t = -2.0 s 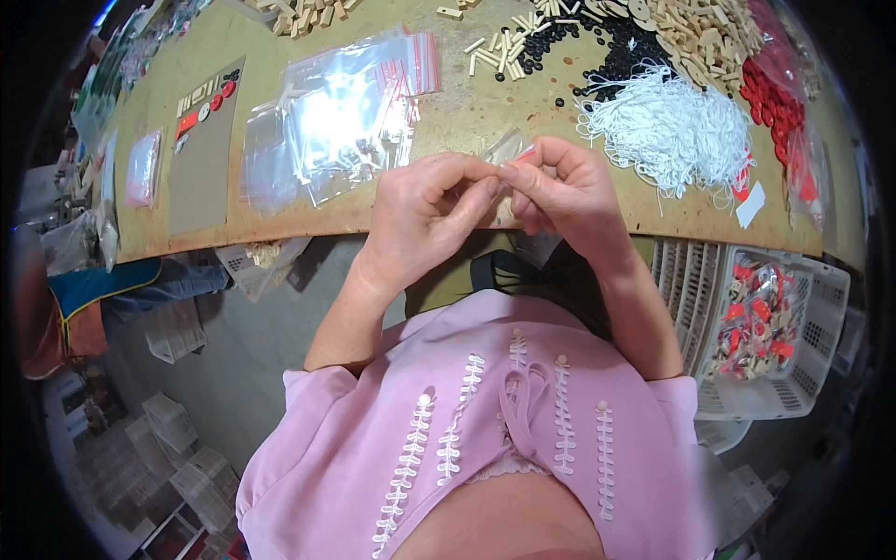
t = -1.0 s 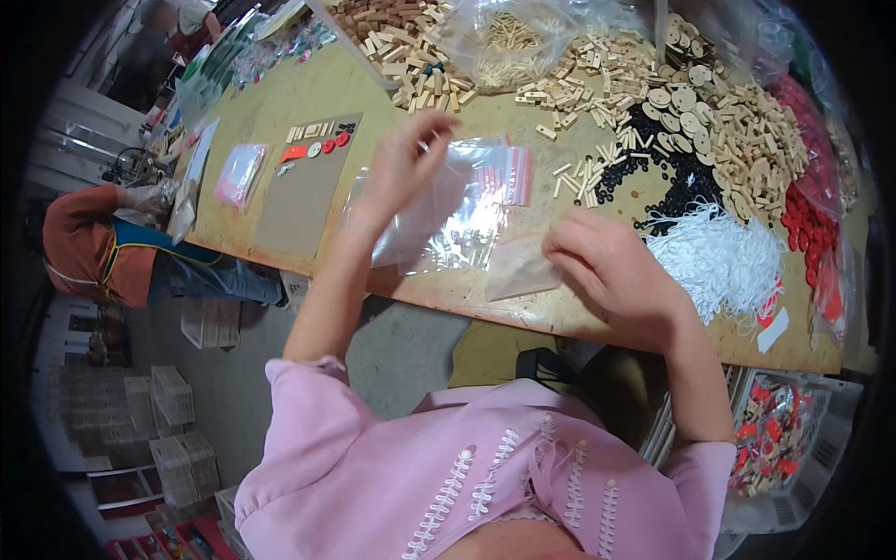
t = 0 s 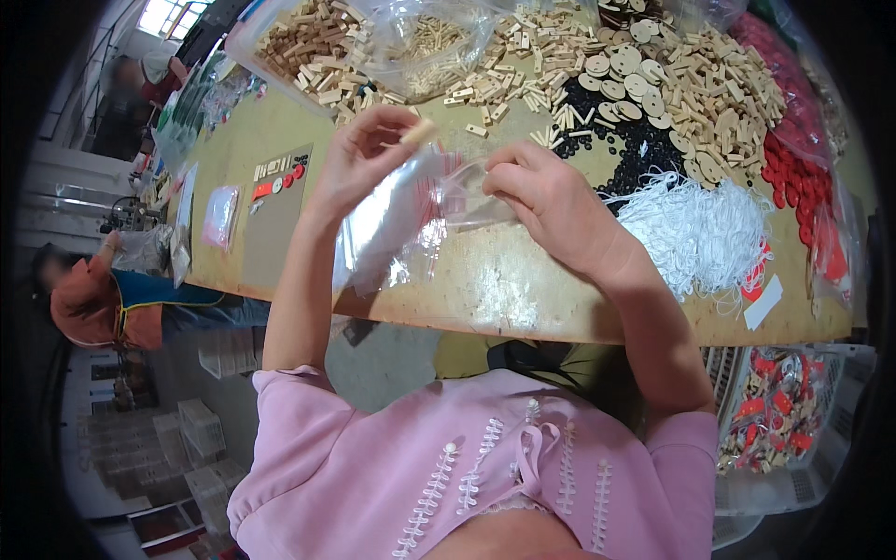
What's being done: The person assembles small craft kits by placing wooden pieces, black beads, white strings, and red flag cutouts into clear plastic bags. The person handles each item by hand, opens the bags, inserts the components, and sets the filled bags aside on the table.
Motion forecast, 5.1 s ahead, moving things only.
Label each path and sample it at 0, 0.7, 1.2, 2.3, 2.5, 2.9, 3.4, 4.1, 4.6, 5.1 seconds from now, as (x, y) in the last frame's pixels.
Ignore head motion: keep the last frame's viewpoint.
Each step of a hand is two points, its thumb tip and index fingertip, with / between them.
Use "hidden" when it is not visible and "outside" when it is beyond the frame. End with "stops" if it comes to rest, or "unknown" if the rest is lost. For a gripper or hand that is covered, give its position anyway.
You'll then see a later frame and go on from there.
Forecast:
clear zip bag: (473, 200) (471, 217) (476, 202) (481, 239) (482, 239) (493, 200) (484, 203) (479, 331) (552, 358) (546, 351)
flat wooden strips: hidden (487, 126) (474, 170) hidden hidden hidden hidden hidden hidden hidden
thin wooden dowels: hidden hidden hidden (528, 114) (528, 111) (486, 117) hidden hidden hidden hidden
handful of black beads: hidden hidden hidden hidden hidden hidden hidden hidden (601, 154) (574, 161)
left hand: (415, 147)/(415, 122) (476, 136)/(483, 114) (456, 177)/(478, 151) (518, 122)/(515, 110) (520, 121)/(514, 113) (482, 134)/(483, 132) (472, 176)/(474, 166) (610, 176)/(617, 138) (611, 167)/(613, 153) (564, 131)/(598, 137)
right hand: (506, 191)/(489, 185) (489, 218)/(479, 205) (502, 198)/(492, 190) (488, 217)/(474, 205) (490, 209)/(479, 199) (510, 184)/(505, 174) (508, 190)/(502, 184) (507, 340)/(496, 330) (581, 357)/(574, 351) (582, 349)/(575, 341)

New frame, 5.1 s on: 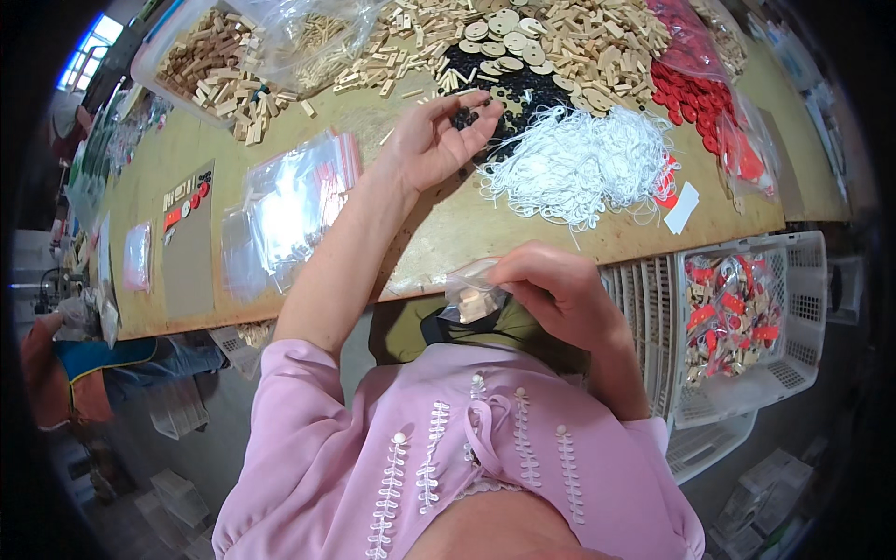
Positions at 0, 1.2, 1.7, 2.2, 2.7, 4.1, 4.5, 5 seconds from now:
clear zip bag: (473, 295) (464, 294) (463, 295) (474, 183) (471, 193) (553, 191) (547, 197) (548, 198)
handful of black beads: (463, 119) (467, 124) (459, 126) (450, 95) (458, 129) hidden hidden hidden
round wooden discs: hidden hidden hidden hidden hidden (575, 166) (555, 190) (559, 197)
left hand: (450, 94)/(483, 93) (440, 96)/(489, 98) (444, 100)/(474, 102) (416, 53)/(479, 59) (408, 65)/(496, 88) (563, 157)/(563, 143) (520, 33)/(516, 23) (513, 35)/(527, 26)
right hand: (509, 285)/(499, 278) (496, 285)/(491, 278) (496, 285)/(491, 278) (499, 189)/(494, 179) (486, 182)/(475, 173) (585, 207)/(581, 196) (576, 217)/(574, 206) (574, 223)/(574, 211)

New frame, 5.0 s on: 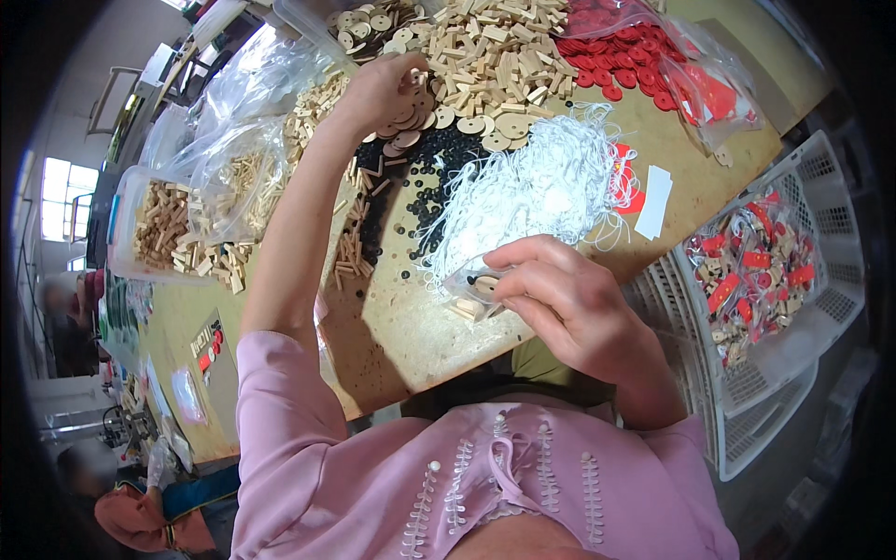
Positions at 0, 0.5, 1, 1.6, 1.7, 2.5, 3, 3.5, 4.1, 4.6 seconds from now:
clear zip bag: (473, 291) (475, 295) (488, 275) (485, 279) (488, 279) (488, 279) (462, 295) (448, 328) (487, 297) (495, 270)
round wooden discs: (484, 284) (483, 286) (498, 265) hidden hidden hidden hidden hidden hidden hidden
small wooden pieces: hidden (459, 78) (491, 232) (494, 275) (495, 275) (495, 274) hidden hidden hidden hidden
small wooden pieces: hidden hidden hidden hidden (458, 92) (451, 88) (462, 244) hidden hidden hidden
left hand: (411, 90)/(420, 73) (461, 81)/(460, 68) (490, 249)/(496, 226) (464, 96)/(459, 78) (457, 101)/(453, 86) (470, 98)/(469, 90) (467, 270)/(477, 232) (439, 327)/(436, 303) (484, 296)/(477, 294) (487, 304)/(471, 298)
right hand: (512, 302)/(504, 295) (514, 305)/(504, 297) (526, 291)/(518, 277) (518, 300)/(511, 290) (519, 302)/(513, 293) (521, 299)/(515, 289) (500, 299)/(489, 294) (482, 316)/(472, 313) (604, 74)/(613, 64) (626, 65)/(628, 68)

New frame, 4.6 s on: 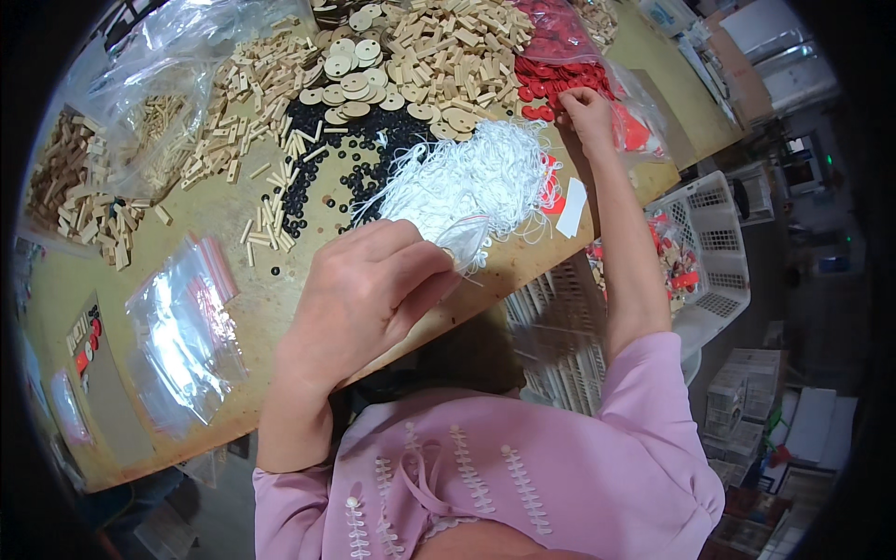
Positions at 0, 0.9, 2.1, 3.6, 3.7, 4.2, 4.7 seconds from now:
clear zip bag: (459, 245) (446, 238) (414, 251) (413, 266) (410, 278) (399, 300) (398, 339)
red plastic wheels: (560, 101) (535, 112) (416, 236) (423, 246) (419, 255) hidden hidden
red flag cutout: (571, 207) (571, 207) (561, 221) (507, 186) (463, 190) (414, 273) (405, 332)
left hand: (447, 280)/(432, 273) (428, 252)/(419, 255) (405, 227)/(394, 223) (399, 270)/(393, 260) (393, 274)/(393, 264) (394, 280)/(388, 269) (397, 312)/(396, 302)
right hand: (558, 92)/(558, 95) (532, 111)/(534, 95) (562, 261)/(572, 236) (575, 164)/(564, 145) (530, 160)/(518, 140) (428, 242)/(421, 243) (429, 309)/(426, 302)

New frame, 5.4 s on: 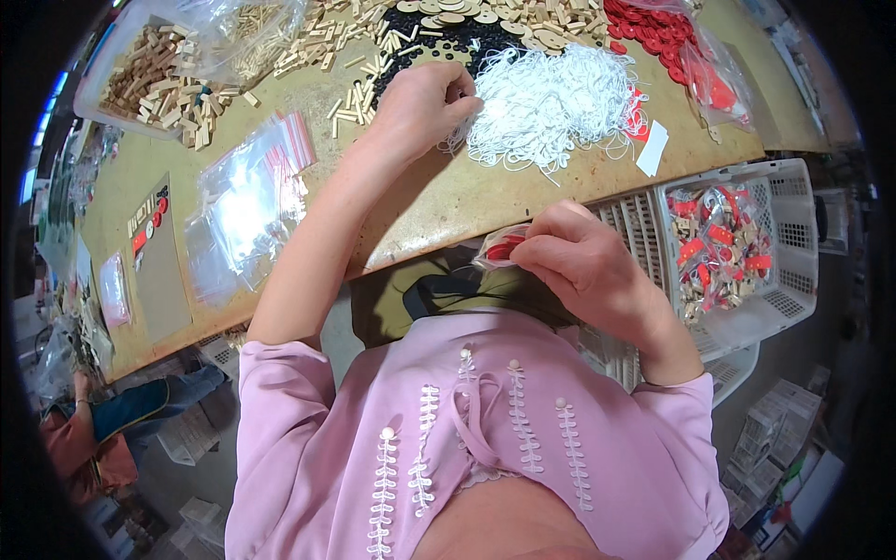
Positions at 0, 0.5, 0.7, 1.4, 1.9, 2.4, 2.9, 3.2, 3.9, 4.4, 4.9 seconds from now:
clear zip bag: (501, 249) (485, 200) (447, 180) (434, 197) (426, 213) (421, 205) (437, 203) (433, 186) (450, 196) (477, 158) (527, 247)
red plastic wheels: (501, 252) (485, 196) (451, 165) (440, 177) hidden hidden hidden (456, 177) (464, 183) (501, 217) (536, 251)
red flag cutout: (510, 244) (498, 181) (487, 184) (453, 194) (430, 201) (424, 199) (437, 203) (422, 196) (445, 212) (485, 165) (502, 233)
knotted white string: (469, 112) (430, 45) (419, 53) (430, 198) (423, 222) hidden hidden hidden hidden (454, 175) (507, 262)
left hand: (471, 101)/(464, 91) (388, 37)/(397, 35) (345, 52)/(366, 12) (422, 219)/(421, 180) (430, 250)/(418, 216) (426, 229)/(417, 182) (427, 180)/(435, 175) (400, 152)/(410, 153) (439, 173)/(430, 173) (478, 196)/(485, 171) (500, 215)/(510, 191)
right hand: (527, 265)/(519, 259) (516, 211)/(505, 202) (479, 194)/(469, 187) (474, 206)/(451, 194) (463, 217)/(433, 215) (456, 210)/(448, 205) (451, 193)/(447, 183) (471, 154)/(463, 134) (481, 161)/(469, 160) (544, 124)/(526, 122) (569, 225)/(540, 189)

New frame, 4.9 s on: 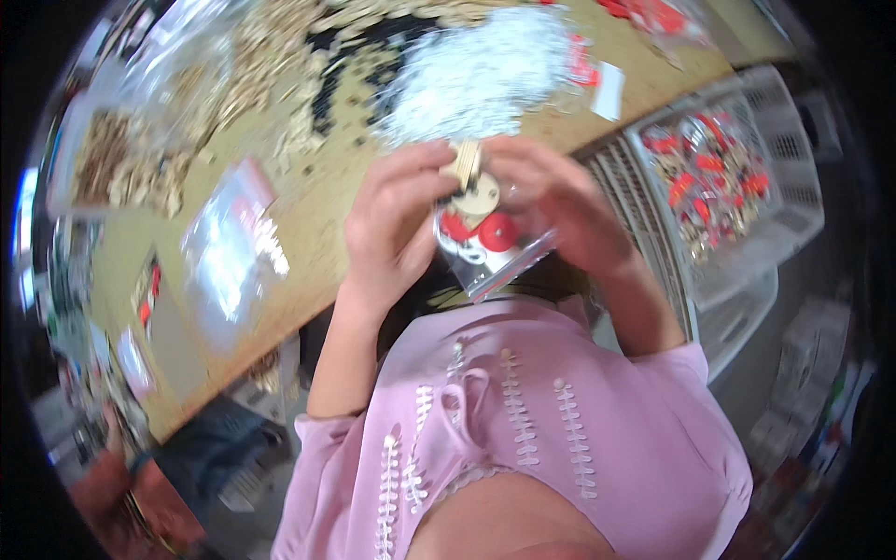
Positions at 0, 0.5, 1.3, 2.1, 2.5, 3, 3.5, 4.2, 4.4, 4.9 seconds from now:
clear zip bag: (486, 231) (662, 159) hidden hidden hidden hidden hidden hidden hidden hidden
clear zip bag: hidden hidden hidden (327, 256) (321, 218) (320, 219) (314, 269) (294, 229) (288, 230) (288, 216)
left hand: (453, 205)/(451, 179) (370, 185)/(382, 157) (251, 251)/(246, 260) (313, 248)/(303, 250) (356, 248)/(342, 239) (347, 248)/(337, 240) (334, 295)/(311, 299) (195, 214)/(185, 215) (192, 216)/(184, 212) (191, 210)/(183, 207)
right hand: (522, 196)/(484, 167) (664, 158)/(667, 130) (555, 139)/(536, 122) (341, 248)/(344, 256) (339, 224)/(360, 235) (355, 224)/(371, 238) (342, 262)/(324, 260) (298, 195)/(288, 195) (295, 197)/(286, 198) (287, 189)/(281, 185)

